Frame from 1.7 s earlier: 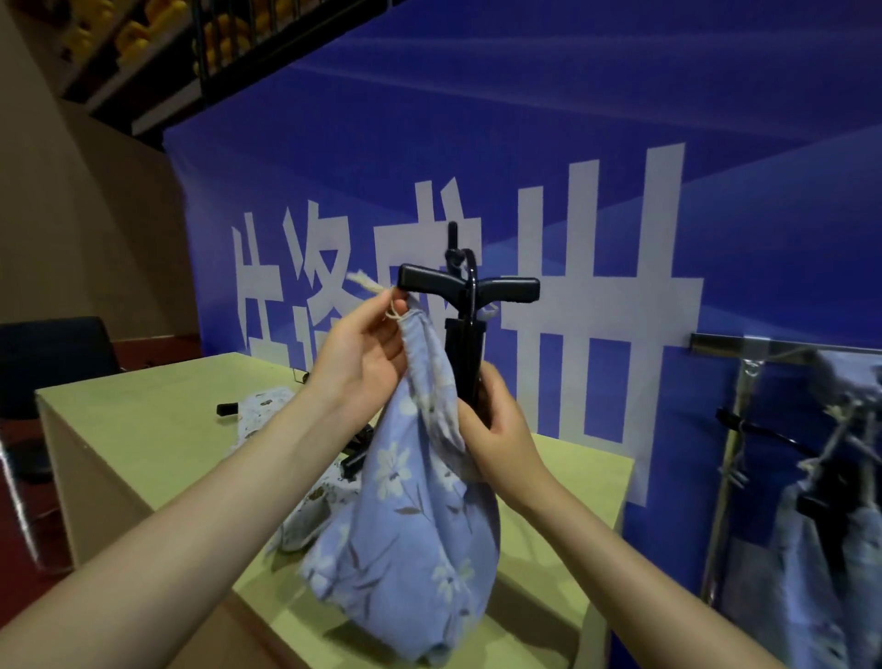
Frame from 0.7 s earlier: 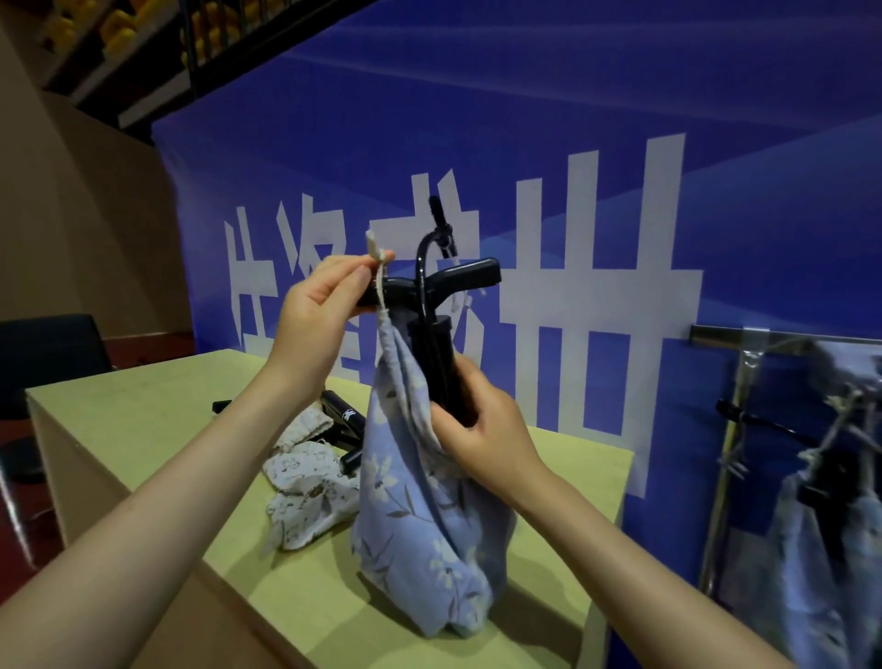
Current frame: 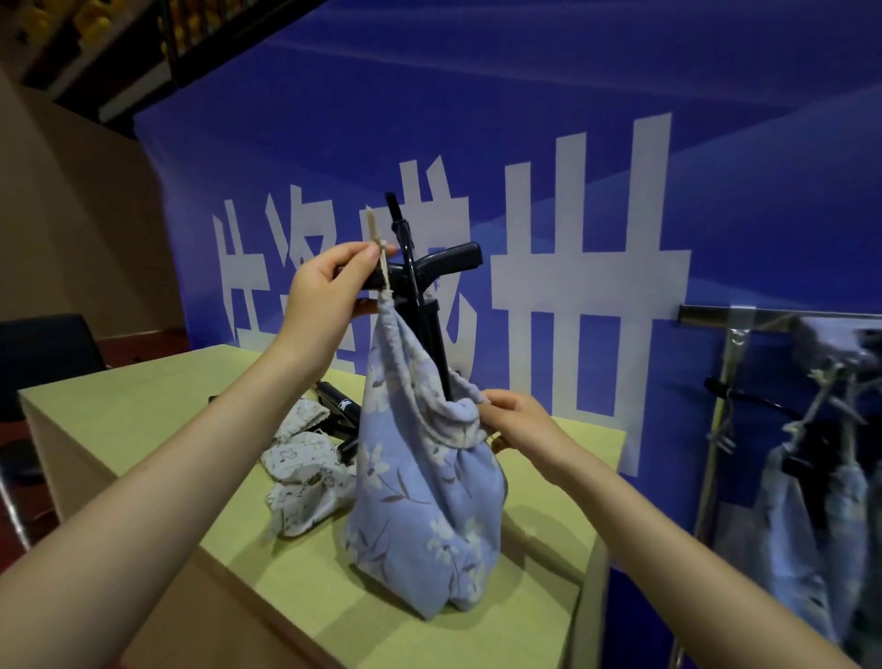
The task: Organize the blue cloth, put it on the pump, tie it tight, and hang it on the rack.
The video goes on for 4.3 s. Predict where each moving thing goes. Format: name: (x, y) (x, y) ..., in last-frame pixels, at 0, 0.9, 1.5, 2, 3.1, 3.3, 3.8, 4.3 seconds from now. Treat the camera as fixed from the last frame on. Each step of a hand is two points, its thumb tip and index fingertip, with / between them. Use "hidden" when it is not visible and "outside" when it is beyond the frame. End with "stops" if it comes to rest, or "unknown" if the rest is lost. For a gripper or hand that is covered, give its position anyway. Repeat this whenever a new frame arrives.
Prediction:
blue floral cloth bag: (422, 490) (457, 457) (500, 441) (489, 427) (492, 466) (469, 458) (473, 458) (765, 471)
black hand pump: (429, 352) (442, 311) (465, 285) (469, 281) (464, 296) (436, 268) (475, 262) (701, 275)
left hand: (371, 247)/(397, 246) (397, 241)/(411, 233) (417, 232)/(436, 225) (434, 224)/(440, 246) (416, 242)/(440, 258) (410, 229)/(447, 208) (458, 238)/(483, 239) (697, 212)/(696, 230)
right hand: (466, 405)/(464, 422) (540, 317)/(559, 344) (520, 235)/(517, 240) (500, 203)/(514, 220) (478, 252)/(438, 245) (444, 251)/(458, 258) (526, 204)/(533, 198) (723, 169)/(722, 160)

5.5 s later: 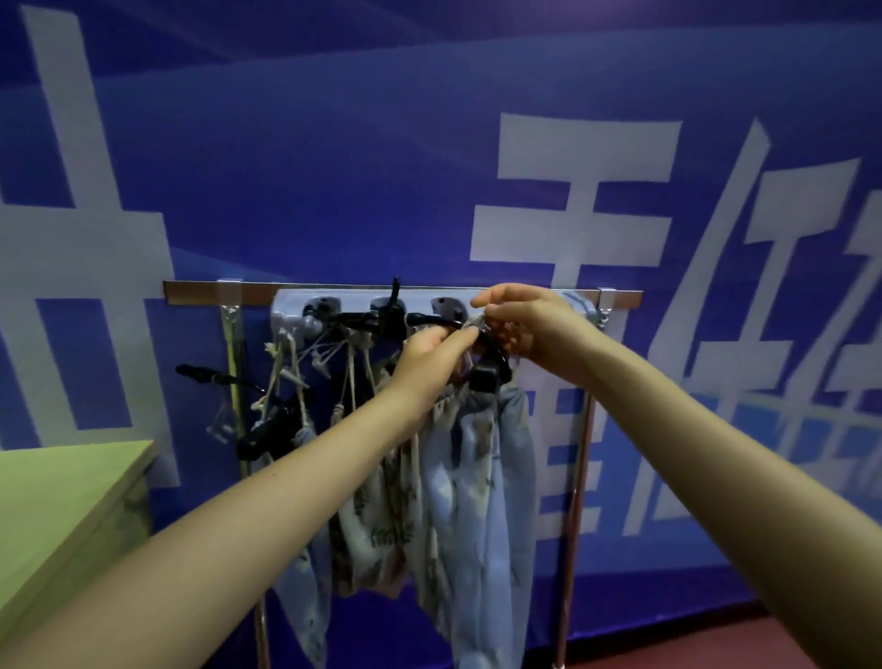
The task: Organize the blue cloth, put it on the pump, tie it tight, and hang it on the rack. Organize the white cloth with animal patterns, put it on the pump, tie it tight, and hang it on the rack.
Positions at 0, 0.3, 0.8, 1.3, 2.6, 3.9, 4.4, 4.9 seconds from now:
blue floral cloth bag: (482, 524) (512, 497) (498, 501) (481, 479) hidden hidden hidden hidden
black hand pump: (487, 372) (482, 393) (490, 373) (484, 399) hidden hidden hidden hidden
left hand: (474, 326)/(464, 353) (480, 328)/(484, 341) (478, 322)/(476, 346) (480, 342)/(475, 367) outside outside outside outside
right hand: (483, 313)/(467, 309) (492, 321)/(480, 309) (486, 315)/(481, 304) (491, 338)/(488, 337) outside outside outside outside

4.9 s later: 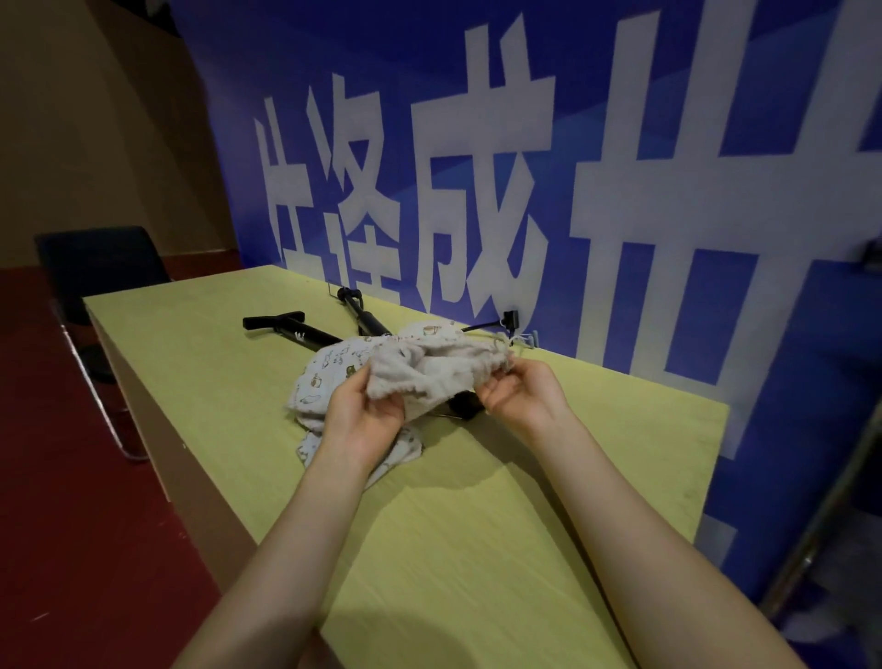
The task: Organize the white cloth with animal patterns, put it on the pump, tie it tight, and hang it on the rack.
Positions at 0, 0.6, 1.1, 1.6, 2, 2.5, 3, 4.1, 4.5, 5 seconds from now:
white animal-print cloth bag: (400, 372) (433, 399) (429, 404) (437, 401) (440, 401) (432, 397) (436, 379) (462, 353) (440, 563) (363, 488)
small metal inflation needle: (536, 392) (536, 392) (536, 392) (536, 392) (552, 389) (456, 355) (449, 373) hidden hidden hidden
left hand: (380, 365)/(409, 355) (448, 372)/(458, 406) (383, 357)/(415, 367) (395, 354)/(408, 361) (408, 360)/(430, 373) (413, 357)/(434, 365) (390, 344)/(433, 349) (387, 227)/(413, 233) (397, 292)/(412, 313) (351, 364)/(364, 386)
right hand: (497, 367)/(482, 355) (536, 335)/(525, 362) (597, 366)/(582, 371) (567, 392)/(561, 398) (573, 391)/(577, 385) (475, 362)/(458, 357) (461, 375)/(447, 374) (541, 266)/(538, 288) (509, 378)/(527, 406) (448, 338)/(443, 354)

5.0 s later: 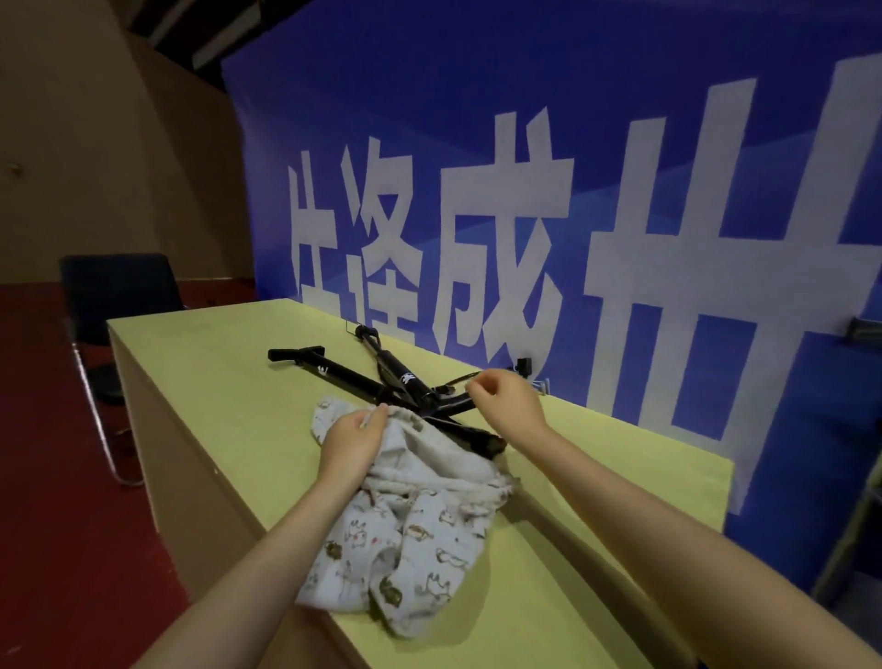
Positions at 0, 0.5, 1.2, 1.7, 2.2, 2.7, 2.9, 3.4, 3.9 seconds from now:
white animal-print cloth bag: (409, 517) (396, 517) (412, 530) (426, 543) stops
black hand pump: (401, 377) (403, 379) (520, 247) (561, 271) (596, 288) (572, 341) (560, 350) (541, 361) (533, 353)
left hand: (381, 402)/(390, 424) (367, 412)/(374, 443) (383, 401)/(381, 406) (480, 175)/(487, 203) (517, 189)/(530, 201) (320, 142)/(338, 171) (307, 156)/(347, 177) (328, 156)/(357, 174) (355, 186)/(380, 199)
right hand: (472, 383)/(467, 397) (423, 401)/(438, 411) (560, 319)/(558, 331) (684, 404)/(689, 386) (771, 410)/(718, 420) (763, 432)/(746, 426) (749, 448)/(729, 437) (727, 467)/(708, 461) (699, 447)/(707, 432)

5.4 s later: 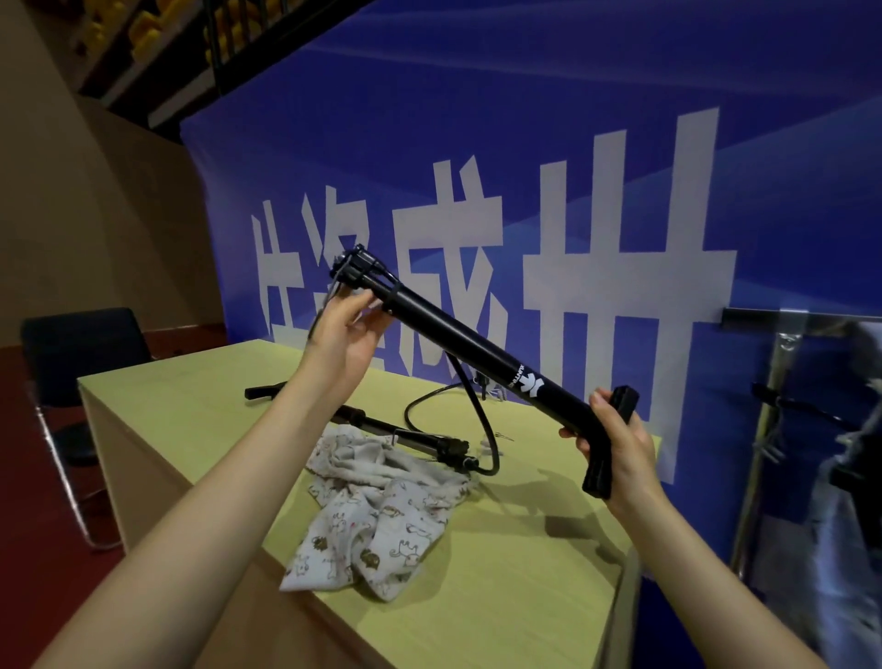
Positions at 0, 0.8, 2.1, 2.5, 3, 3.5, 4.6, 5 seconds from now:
black hand pump: (475, 353) (476, 399) (407, 418) (427, 441) (418, 461) (416, 465) (427, 457) (450, 447)
left hand: (371, 301)/(376, 283) (364, 323)/(376, 336) (369, 341)/(371, 354) (376, 369)/(389, 380) (358, 411)/(378, 422) (362, 413)/(384, 416) (354, 399)/(374, 401) (367, 418)/(380, 422)
right hand: (590, 397)/(589, 390) (577, 412)/(584, 394) (551, 432)/(534, 442) (521, 485)/(510, 474) (506, 495)/(488, 477) (516, 509)/(507, 498) (496, 562)/(506, 474) (566, 457)/(569, 445)

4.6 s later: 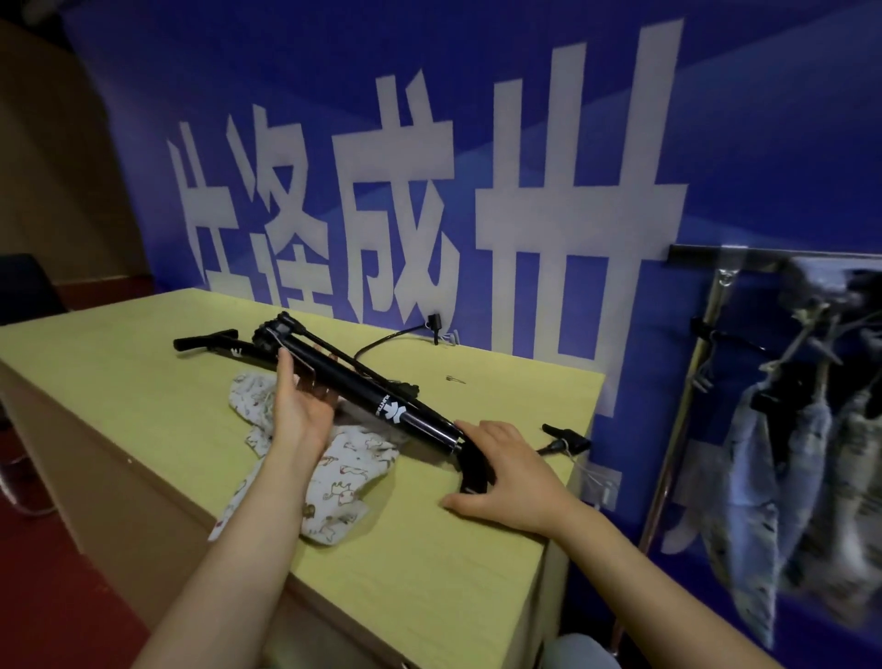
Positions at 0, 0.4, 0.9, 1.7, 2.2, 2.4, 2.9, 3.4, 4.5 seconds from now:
white animal-print cloth bag: (335, 476) (335, 476) (335, 476) (335, 476) (307, 484) (313, 477) (329, 457) (349, 416) (377, 438)
black hand pump: (372, 400) (396, 389) (408, 373) (480, 349) (467, 350) (449, 355) (476, 341) (449, 329) (428, 328)
left hand: (290, 342)/(315, 345) (306, 362)/(321, 367) (323, 373)/(341, 376) (372, 369)/(386, 396) (284, 397)/(269, 438) (295, 386)/(287, 411) (317, 337)/(339, 355) (322, 294)/(361, 298) (384, 311)/(370, 324)
right hand: (442, 497)/(454, 413) (513, 394)/(517, 383) (349, 379)/(372, 389) (433, 353)/(446, 353) (412, 362)/(434, 357) (392, 374)/(418, 363) (407, 360)/(428, 350) (367, 380)/(397, 341) (400, 368)/(422, 357)

